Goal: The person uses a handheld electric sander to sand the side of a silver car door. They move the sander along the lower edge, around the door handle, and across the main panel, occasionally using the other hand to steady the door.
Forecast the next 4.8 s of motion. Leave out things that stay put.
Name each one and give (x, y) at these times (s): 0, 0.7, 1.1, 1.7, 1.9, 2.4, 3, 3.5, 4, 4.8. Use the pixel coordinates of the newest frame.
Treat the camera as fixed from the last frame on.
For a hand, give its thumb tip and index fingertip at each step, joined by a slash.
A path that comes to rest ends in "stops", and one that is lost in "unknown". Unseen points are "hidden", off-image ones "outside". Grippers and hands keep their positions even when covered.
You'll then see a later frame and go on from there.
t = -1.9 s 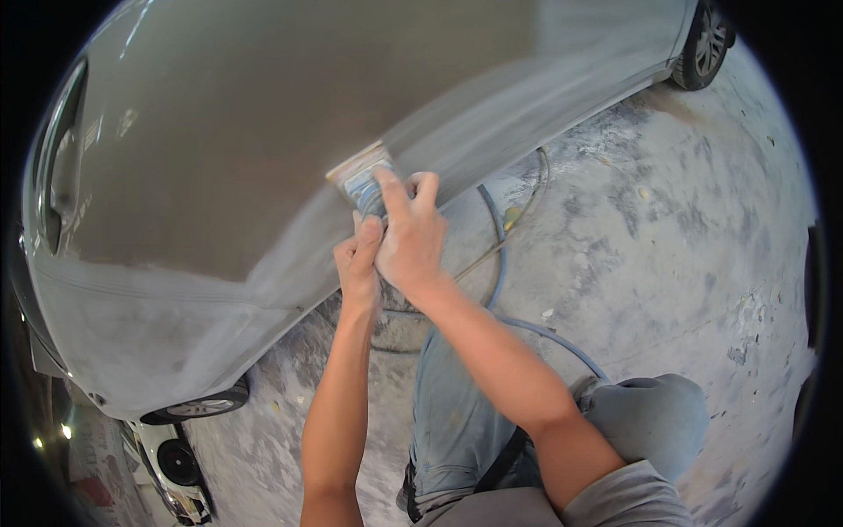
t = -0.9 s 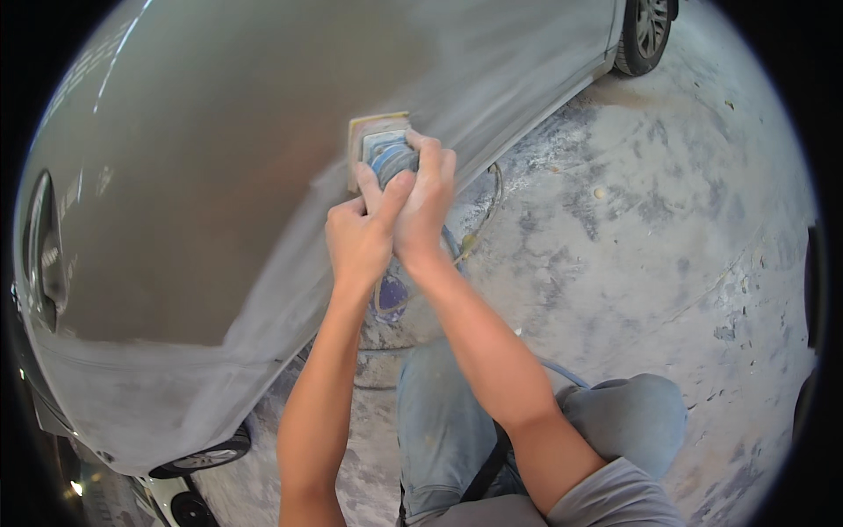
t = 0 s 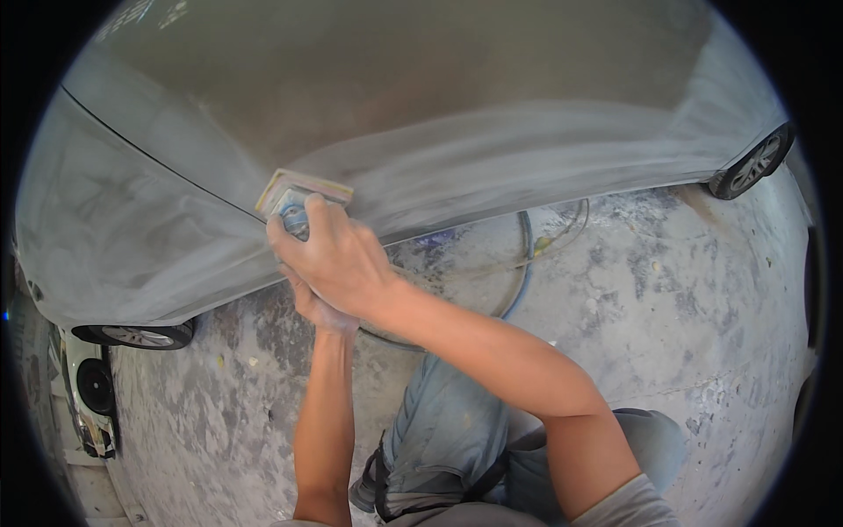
blue and grey handheld sander with yellow pad: (299, 207) (283, 195) (352, 154) (257, 201) (301, 164) (546, 94) (686, 113) (612, 100) (562, 99) (537, 100)
left hand: (287, 265)/(313, 226) (265, 265)/(292, 247) (317, 232)/(340, 214) (242, 267)/(267, 244) (264, 246)/(284, 212) (527, 146)/(501, 189) (693, 138)/(661, 159) (615, 140)/(583, 164) (541, 146)/(532, 162) (550, 155)/(528, 177)
right hand: (301, 252)/(280, 213) (278, 249)/(266, 217) (334, 218)/(347, 172) (250, 244)/(240, 215) (288, 221)/(283, 177) (531, 128)/(565, 88) (668, 108)/(700, 116) (590, 111)/(636, 109) (559, 135)/(594, 101) (508, 127)/(568, 98)

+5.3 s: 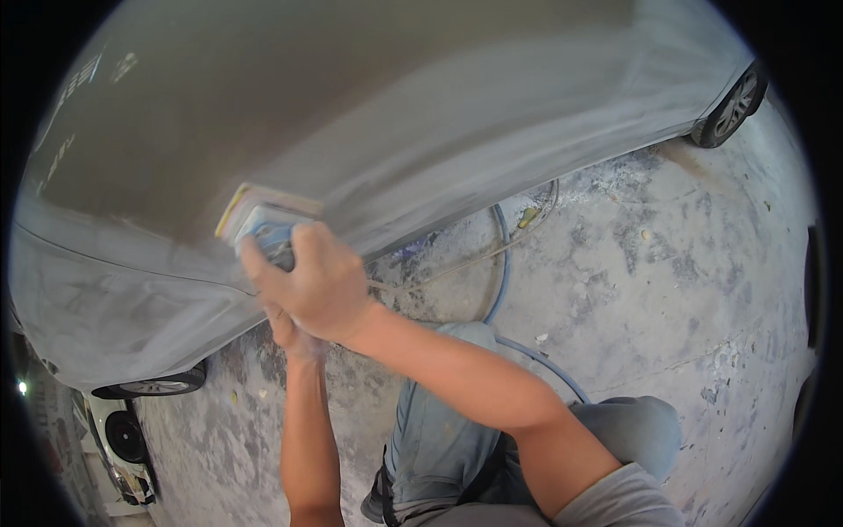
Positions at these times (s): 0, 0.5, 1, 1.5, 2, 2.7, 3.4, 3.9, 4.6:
blue and grey handheld sander with yellow pad: (267, 227) (487, 116) (222, 266) (277, 184) (217, 246) (500, 34) (611, 40) (275, 160) (189, 232)
left hand: (266, 297)/(286, 256) (510, 165)/(483, 206) (224, 318)/(250, 292) (287, 253)/(321, 286) (211, 323)/(239, 265) (532, 97)/(517, 151) (650, 82)/(600, 133) (279, 249)/(318, 225) (192, 312)/(208, 264)
right hand: (271, 271)/(247, 241) (454, 141)/(506, 98) (224, 312)/(192, 284) (275, 253)/(251, 198) (215, 305)/(180, 271) (495, 92)/(510, 26) (590, 55)/(637, 26) (277, 220)/(244, 160) (180, 292)/(147, 258)

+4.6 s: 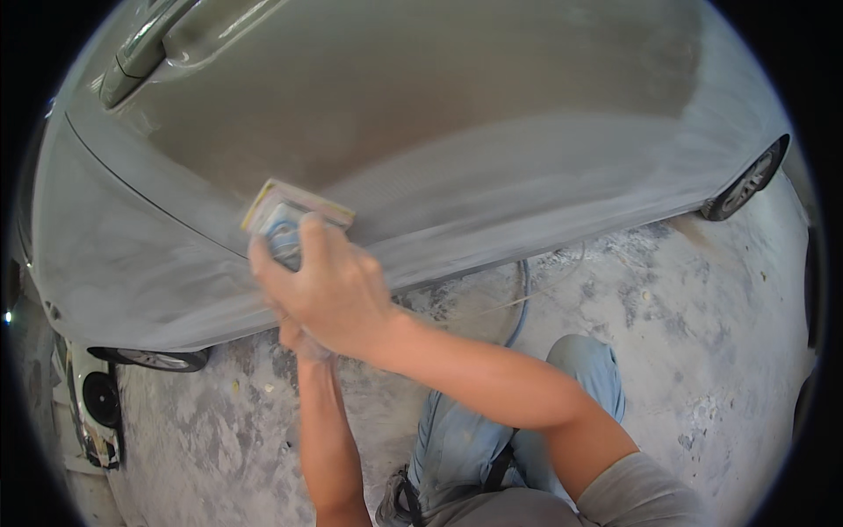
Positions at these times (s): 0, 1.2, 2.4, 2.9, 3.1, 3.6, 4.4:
blue and grey handheld sander with yellow pad: (290, 228) (690, 136) (246, 225) (417, 112) (565, 80) (697, 104) (453, 85)
left hand: (269, 301)/(287, 259) (706, 167)/(664, 192) (251, 300)/(262, 266) (361, 199)/(403, 147) (524, 138)/(548, 118) (713, 140)/(684, 176) (484, 151)/(494, 171)
right hand: (280, 282)/(262, 243) (676, 142)/(706, 131) (243, 287)/(216, 248) (393, 183)/(399, 113) (552, 128)/(575, 73) (682, 119)/(711, 105) (435, 128)/(490, 46)

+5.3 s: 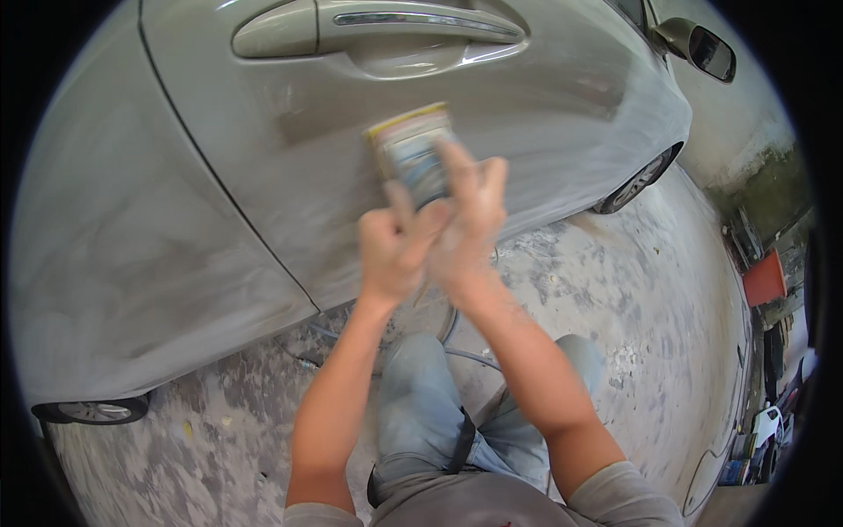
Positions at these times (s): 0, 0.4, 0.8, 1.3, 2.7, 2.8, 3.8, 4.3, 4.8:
blue and grey handheld sander with yellow pad: (415, 157) (322, 157) (374, 143) (276, 123) (515, 118) (512, 119) (573, 131) (330, 193) (481, 149)
left hand: (434, 208)/(416, 252) (335, 221)/(347, 262) (388, 188)/(380, 247) (262, 161)/(285, 239) (523, 148)/(476, 192) (527, 150)/(476, 194) (596, 159)/(554, 183) (327, 261)/(339, 244) (504, 193)/(487, 219)
right hand: (405, 195)/(437, 141) (320, 210)/(344, 144) (363, 181)/(398, 124) (272, 181)/(320, 95) (484, 132)/(533, 104) (485, 132)/(535, 105) (560, 138)/(592, 119) (333, 240)/(326, 200) (476, 182)/(500, 139)

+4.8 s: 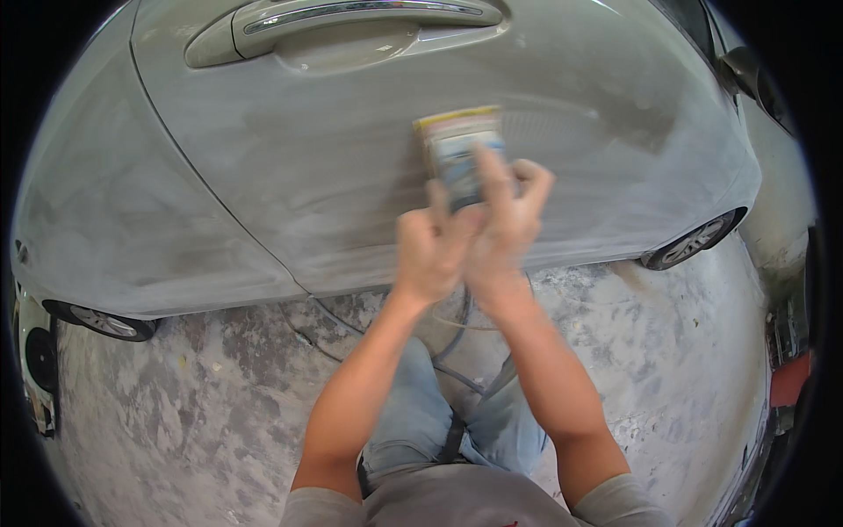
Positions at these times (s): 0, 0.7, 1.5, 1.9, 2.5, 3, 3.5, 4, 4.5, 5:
blue and grey handheld sander with yellow pad: (462, 157) (434, 92) (556, 27) outside (575, 38) (550, 95) (608, 7) outside (683, 51) (627, 36)
left hand: (476, 211)/(468, 240) (397, 151)/(433, 150) (551, 61)/(500, 71) (445, 20)/(387, 21) (467, 21)/(397, 22) (459, 21)/(393, 24) (448, 21)/(384, 26) (447, 22)/(365, 24) (427, 27)/(344, 27) (439, 42)/(354, 21)
right hand: (453, 194)/(479, 146) (427, 146)/(441, 91) (541, 49)/(580, 17) outside (550, 46)/(598, 31) (523, 109)/(575, 83) (597, 15)/(640, 15) outside (683, 55)/(698, 51) (615, 56)/(646, 42)

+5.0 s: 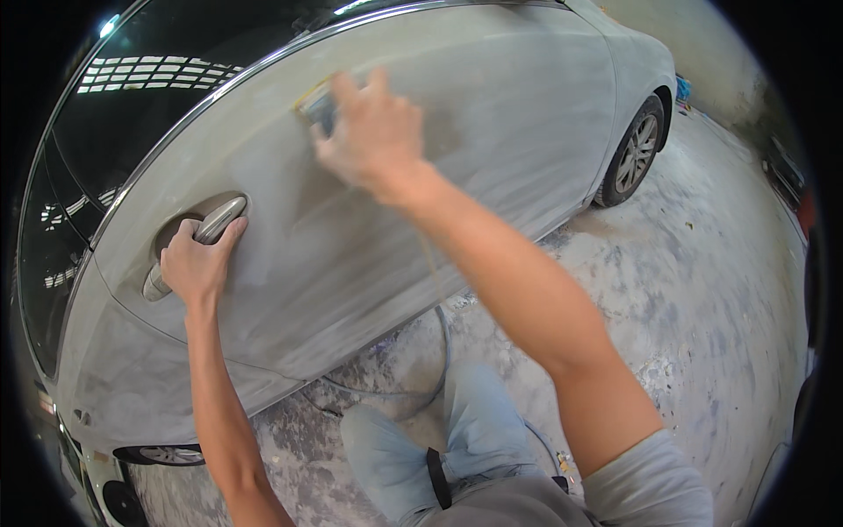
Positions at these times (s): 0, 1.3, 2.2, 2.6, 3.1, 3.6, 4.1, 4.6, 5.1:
blue and grey handheld sander with yellow pad: (320, 111) (299, 183) (374, 174) (354, 196) (382, 126) (165, 186) (210, 166) (187, 180) (254, 163)
left hand: (240, 221)/(202, 236) (240, 214)/(204, 228) (242, 215)/(202, 233) (236, 216)/(198, 233) (247, 216)/(209, 228) (247, 220)/(210, 219) (247, 233)/(195, 226) stops
right hand: (324, 135)/(340, 93) (304, 212)/(312, 182) (367, 201)/(387, 165) (361, 229)/(359, 192) (376, 140)/(392, 101) (184, 176)/(165, 161) (233, 175)/(200, 156) (204, 189)/(169, 175) (270, 174)/(243, 148)

